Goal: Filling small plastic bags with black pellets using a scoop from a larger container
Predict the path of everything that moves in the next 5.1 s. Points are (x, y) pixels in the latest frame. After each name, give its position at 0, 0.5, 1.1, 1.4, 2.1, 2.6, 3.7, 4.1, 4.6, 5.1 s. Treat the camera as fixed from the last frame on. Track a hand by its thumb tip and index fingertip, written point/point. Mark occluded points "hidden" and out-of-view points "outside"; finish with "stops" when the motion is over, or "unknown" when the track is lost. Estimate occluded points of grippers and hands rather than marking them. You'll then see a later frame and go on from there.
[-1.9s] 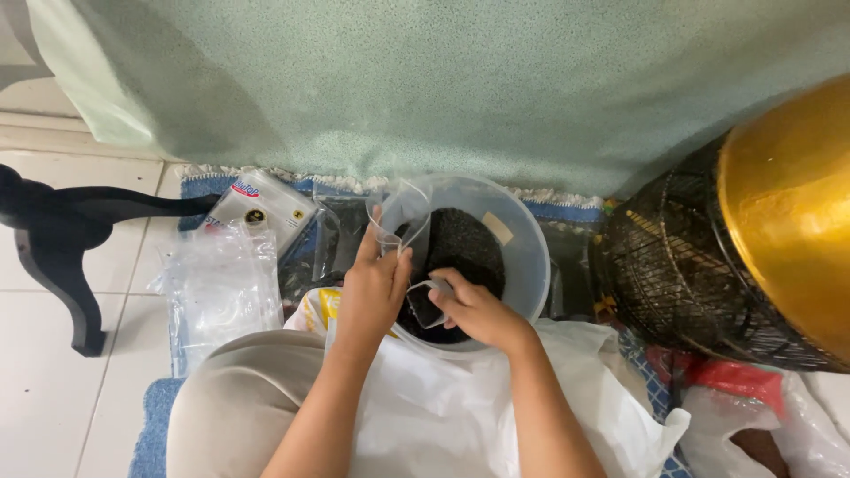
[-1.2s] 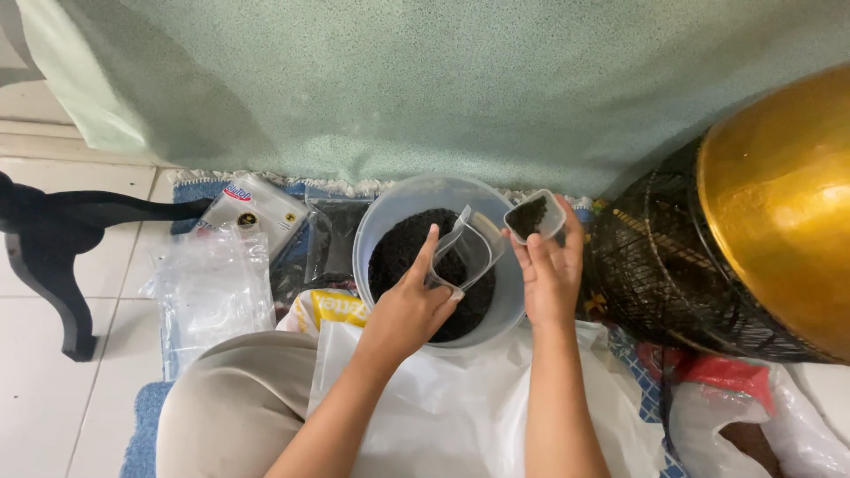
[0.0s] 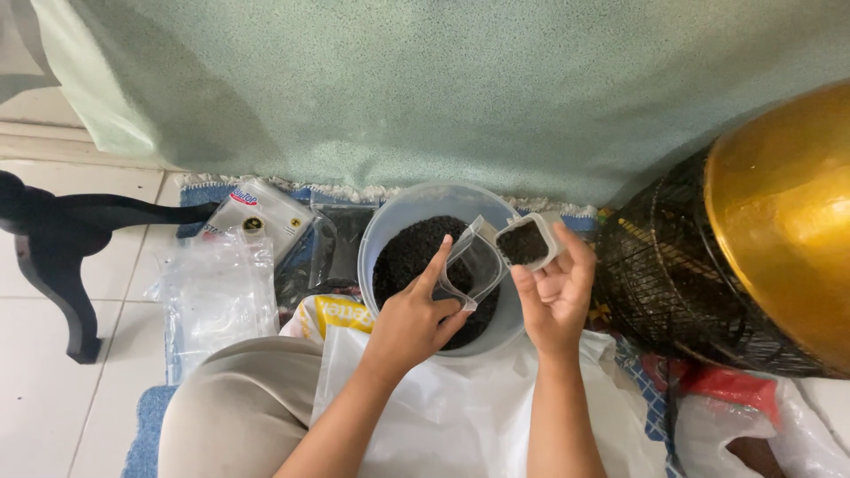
right hand: (515, 266)/(560, 224) (511, 269)/(558, 226) (514, 270)/(584, 223) (514, 270)/(579, 227) (511, 269)/(553, 231) (504, 272)/(550, 231) stops

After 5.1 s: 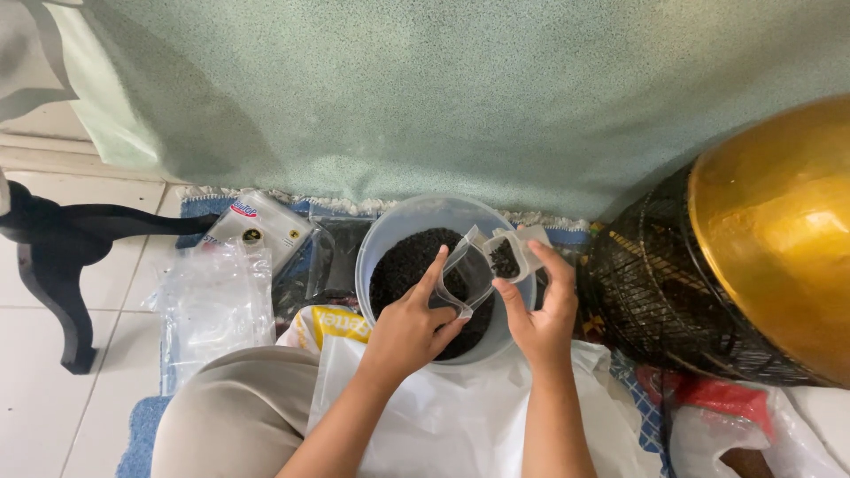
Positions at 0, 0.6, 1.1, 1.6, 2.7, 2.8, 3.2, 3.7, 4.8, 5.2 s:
right hand: (495, 278)/(535, 242) (494, 283)/(533, 244) (494, 280)/(526, 241) (502, 276)/(536, 238) (495, 278)/(521, 242) (496, 278)/(547, 236) (493, 280)/(517, 245) (491, 278)/(518, 241) (489, 280)/(516, 245) (495, 279)/(539, 237)

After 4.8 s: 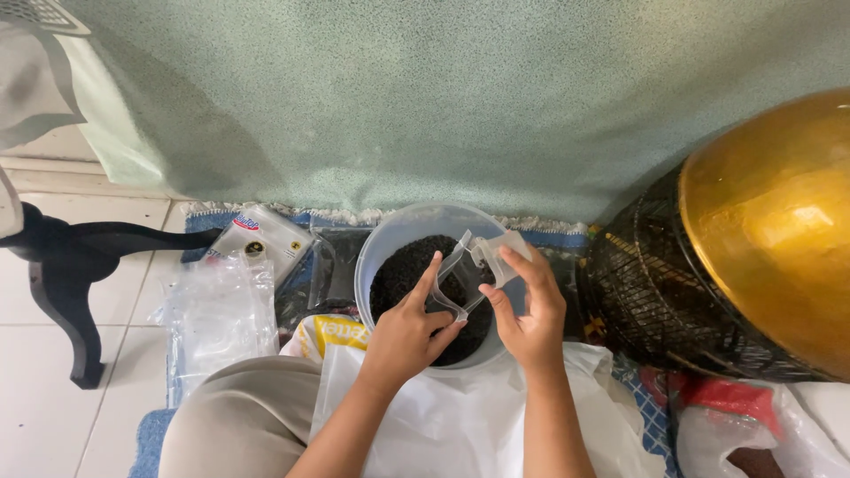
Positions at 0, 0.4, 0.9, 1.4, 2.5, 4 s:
right hand: (484, 284)/(508, 248) (490, 283)/(530, 240) (489, 284)/(533, 241) (488, 285)/(518, 246) (486, 284)/(536, 240) (486, 283)/(524, 242)

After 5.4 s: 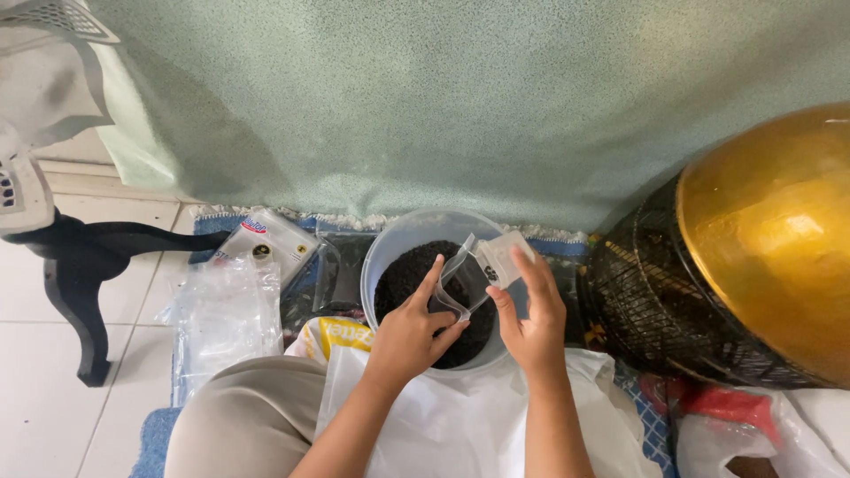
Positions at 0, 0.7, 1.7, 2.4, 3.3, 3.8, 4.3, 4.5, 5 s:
small clear plastic bag: (462, 280) (449, 277) (437, 267) (440, 272) (439, 270) (440, 268) (440, 271) (440, 272) (458, 264)
small square translucent scoop cup: (503, 259) (531, 250) (470, 293) (470, 298) (469, 301) (467, 319) (465, 322) (466, 323) (514, 259)
left hand: (463, 322)/(452, 327) (448, 315)/(437, 326) (446, 309)/(425, 317) (447, 313)/(427, 319) (448, 308)/(425, 315) (446, 305)/(426, 313) (445, 308)/(428, 316) (443, 309)/(424, 317) (458, 298)/(451, 305)
right hand: (493, 288)/(515, 253) (520, 274)/(543, 241) (468, 306)/(466, 273) (469, 309)/(466, 278) (468, 313)/(463, 284) (462, 335)/(467, 307) (459, 340)/(463, 309) (460, 340)/(463, 309) (505, 271)/(510, 234)

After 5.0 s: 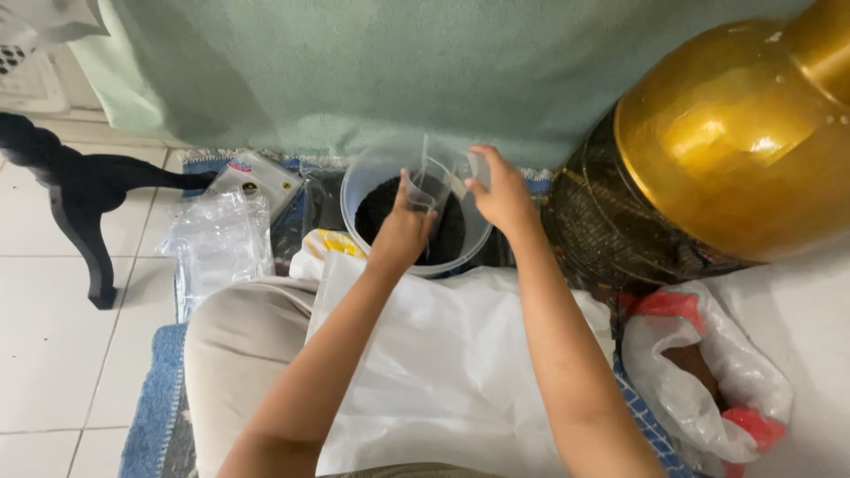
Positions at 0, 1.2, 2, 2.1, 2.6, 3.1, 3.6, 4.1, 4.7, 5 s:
small clear plastic bag: (430, 186) (447, 201) (457, 202) (454, 202) (442, 199) (444, 200) (440, 200) (430, 197) (443, 196) (445, 195)
small square translucent scoop cup: (475, 170) (361, 216) (386, 180) (386, 172) (498, 167) (494, 160) (476, 166) (466, 163) (488, 157) (493, 153)
left hand: (431, 214)/(426, 225) (435, 233)/(429, 238) (441, 233)/(432, 235) (443, 232)/(433, 234) (436, 235)/(429, 232) stops
right hand: (468, 181)/(472, 148) (357, 218)/(366, 201) (387, 169)/(393, 167) (393, 165)/(394, 162) (497, 178)/(518, 139) (495, 174)/(537, 127) (469, 183)/(507, 142) (457, 178)/(480, 144) (487, 173)/(506, 139) (487, 169)/(503, 133)

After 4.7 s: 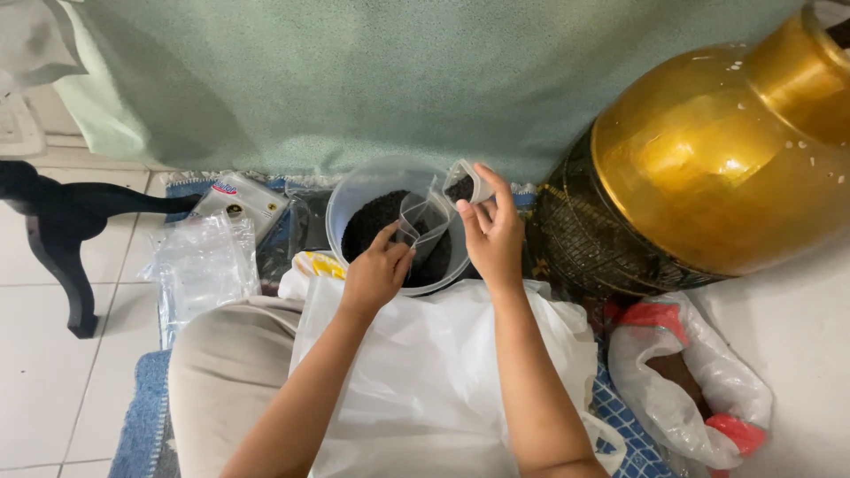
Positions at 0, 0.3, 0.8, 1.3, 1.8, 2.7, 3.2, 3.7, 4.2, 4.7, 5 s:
right hand: (466, 200)/(483, 167) (465, 196)/(480, 162) (465, 199)/(480, 166) (459, 193)/(493, 149) (458, 193)/(498, 148) (453, 195)/(467, 160) (457, 192)/(466, 158) (460, 189)/(476, 154) (457, 190)/(504, 143) (459, 192)/(487, 147) (458, 191)/(484, 147)

